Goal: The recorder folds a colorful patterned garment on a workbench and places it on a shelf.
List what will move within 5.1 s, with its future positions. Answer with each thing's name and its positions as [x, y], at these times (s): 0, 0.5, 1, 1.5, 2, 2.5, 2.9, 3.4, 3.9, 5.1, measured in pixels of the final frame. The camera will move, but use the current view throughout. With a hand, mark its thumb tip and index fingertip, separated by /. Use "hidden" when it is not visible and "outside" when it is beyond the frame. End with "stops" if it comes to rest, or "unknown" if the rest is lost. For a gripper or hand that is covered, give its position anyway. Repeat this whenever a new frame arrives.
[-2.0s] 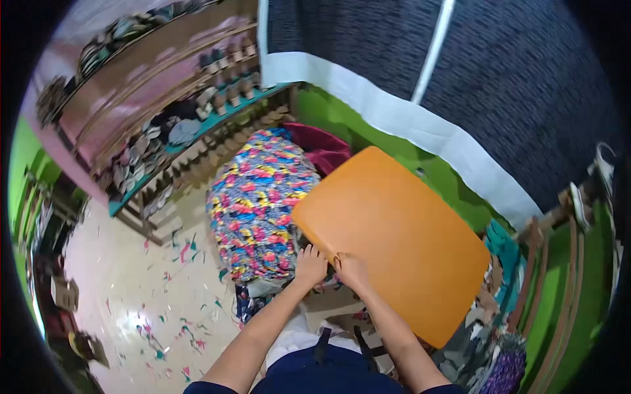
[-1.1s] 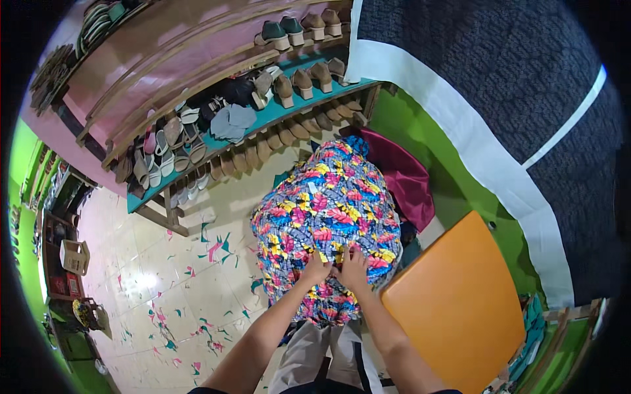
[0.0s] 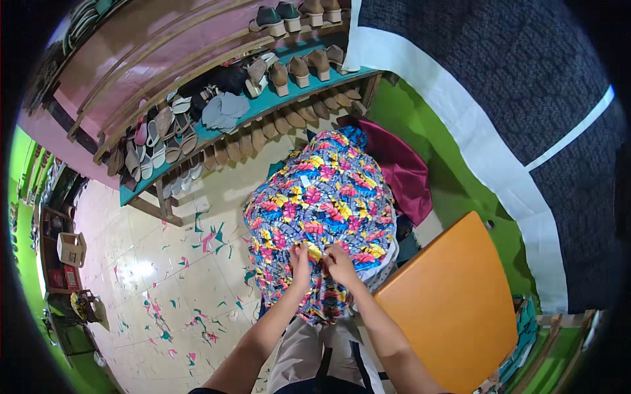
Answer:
colorful leaf-patterned garment: [320, 217] [322, 220] [313, 218] [303, 227] [296, 234] [300, 254] [295, 263] [286, 266] [287, 276] [410, 356]
left hand: [304, 245]/[301, 245] [314, 254]/[315, 258] [329, 266]/[305, 238] [312, 275]/[304, 259] [285, 268]/[279, 261] [289, 268]/[283, 254] [274, 286]/[271, 280] [264, 284]/[271, 269] [261, 249]/[275, 241] [370, 353]/[390, 350]
right hand: [325, 257]/[327, 255] [350, 248]/[355, 250] [336, 239]/[334, 245] [343, 227]/[321, 235] [304, 275]/[299, 265] [336, 291]/[331, 268] [308, 317]/[319, 273] [287, 292]/[290, 264] [284, 285]/[284, 267] outside

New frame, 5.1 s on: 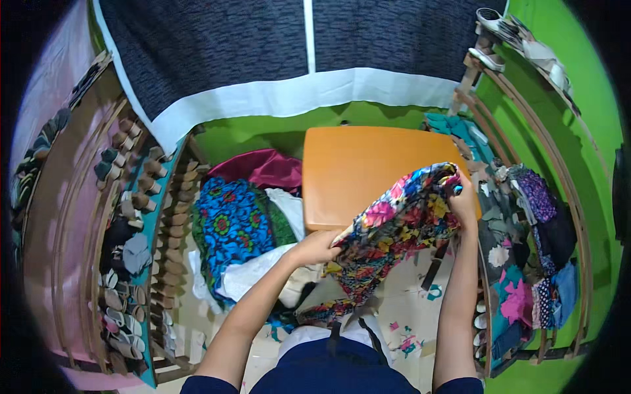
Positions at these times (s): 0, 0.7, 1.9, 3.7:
colorful leaf-patterned garment: [391, 231] [437, 181] [401, 177] [395, 179]
left hand: [339, 250]/[348, 236] [388, 161]/[377, 153] [348, 186]/[335, 166] [360, 188]/[374, 189]
right hand: [444, 185]/[450, 166] [487, 142]/[486, 137] [424, 166]/[430, 157] [447, 181]/[450, 182]

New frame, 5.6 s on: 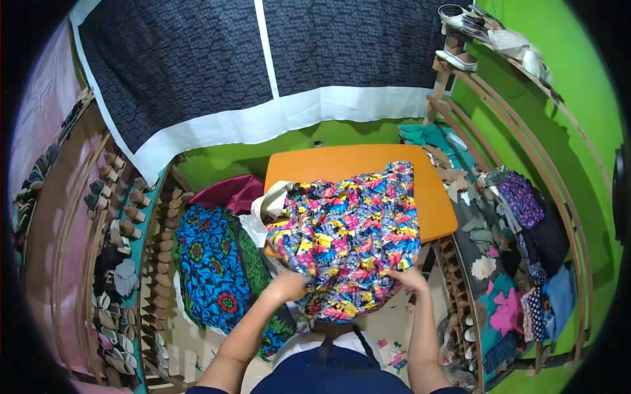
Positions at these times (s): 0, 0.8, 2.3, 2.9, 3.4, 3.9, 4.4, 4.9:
colorful leaf-patterned garment: [347, 241] [418, 304] [360, 221] [361, 178] [361, 197] [359, 200] [353, 196] [347, 191]
left hand: [306, 290]/[301, 287] [354, 318]/[338, 309] [269, 171]/[267, 164] [270, 129]/[258, 133] [293, 200]/[281, 205] [310, 232]/[306, 231] [297, 214]/[300, 215] [271, 211]/[273, 210]
right hand: [388, 272]/[391, 260] [472, 255]/[473, 252] [455, 161]/[452, 158] [439, 138]/[437, 135] [429, 174]/[431, 171] [423, 227]/[429, 218] [409, 219]/[408, 229] [401, 210]/[387, 205]

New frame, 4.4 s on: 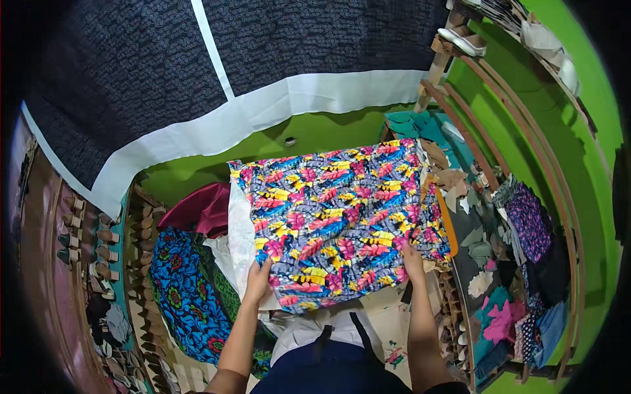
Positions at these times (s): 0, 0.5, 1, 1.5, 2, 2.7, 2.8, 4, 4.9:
colorful leaf-patterned garment: [335, 225] [327, 219] [342, 209] [355, 214] [348, 214] [344, 219] [348, 218] [370, 207] [372, 206]
left hand: [270, 259]/[274, 256] [240, 251]/[242, 246] [247, 246]/[248, 247] [265, 258]/[240, 251] [318, 280]/[308, 249] [283, 253]/[272, 230] [307, 242]/[300, 220] [397, 160]/[399, 159] [401, 168]/[399, 154]
right hand: [403, 244]/[401, 252] [394, 238]/[377, 231] [438, 204]/[455, 195] [439, 241]/[442, 238] [419, 237]/[424, 222] [422, 267]/[445, 258] [430, 257]/[452, 247] [430, 175]/[429, 173] [439, 167]/[435, 160]

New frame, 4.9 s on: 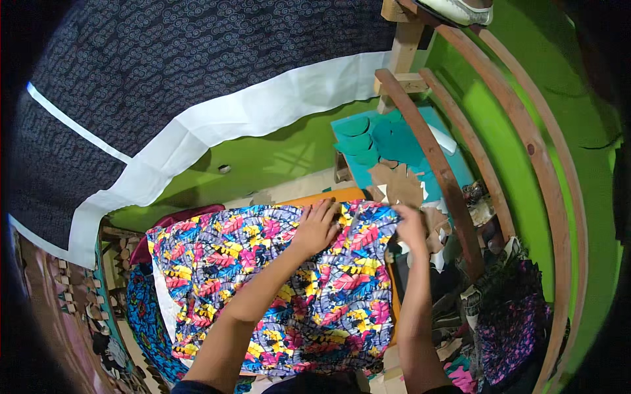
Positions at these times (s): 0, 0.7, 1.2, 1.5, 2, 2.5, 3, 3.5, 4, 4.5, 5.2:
colorful leaf-patterned garment: [281, 288] [265, 287] [226, 292] [213, 292] [209, 298] [194, 309] [195, 307] [205, 308] [234, 309] [239, 322] [255, 335]
left hand: [329, 225]/[327, 203] [257, 277]/[247, 259] [173, 293]/[173, 289] [206, 322]/[201, 315] [187, 334]/[191, 334] [186, 360]/[194, 356] [193, 361]/[194, 351] [184, 349]/[183, 342] [181, 356]/[169, 344] [261, 365]/[263, 357] [256, 376]/[260, 369]
right hand: [392, 218]/[387, 206] [287, 292]/[287, 274] [213, 296]/[209, 289] [169, 285]/[168, 279] [181, 274]/[187, 270] [160, 270]/[169, 269] [162, 276]/[163, 268] [197, 353]/[187, 339] [232, 371]/[216, 364] [287, 365]/[278, 357] [374, 356]/[369, 351]

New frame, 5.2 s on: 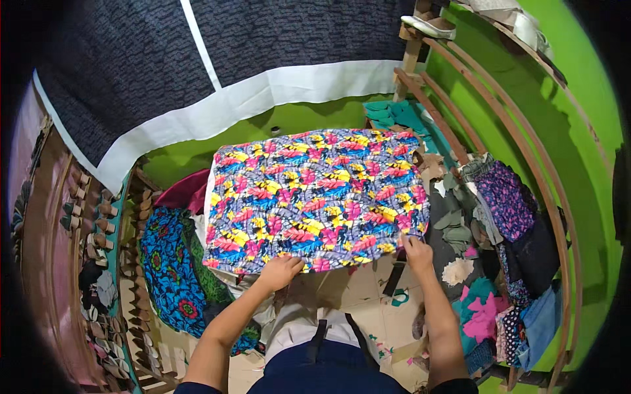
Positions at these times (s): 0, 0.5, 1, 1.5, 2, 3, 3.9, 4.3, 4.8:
colorful leaf-patterned garment: [317, 200] [315, 199] [311, 213] [318, 216] [315, 217] [312, 212] stops
left hand: [296, 270]/[303, 260] [322, 231]/[323, 218] [264, 200]/[259, 190] [293, 171]/[289, 159] [290, 169]/[286, 158] [288, 211]/[285, 198] [342, 237]/[340, 220] [343, 237]/[340, 220] [308, 251]/[307, 236]
right hand: [408, 246]/[404, 237] [340, 221]/[338, 211] [352, 198]/[354, 190] [306, 171]/[304, 162] [343, 166]/[346, 159] [359, 205]/[361, 194] [374, 237]/[376, 222] [382, 213]/[385, 199] [316, 236]/[322, 219]

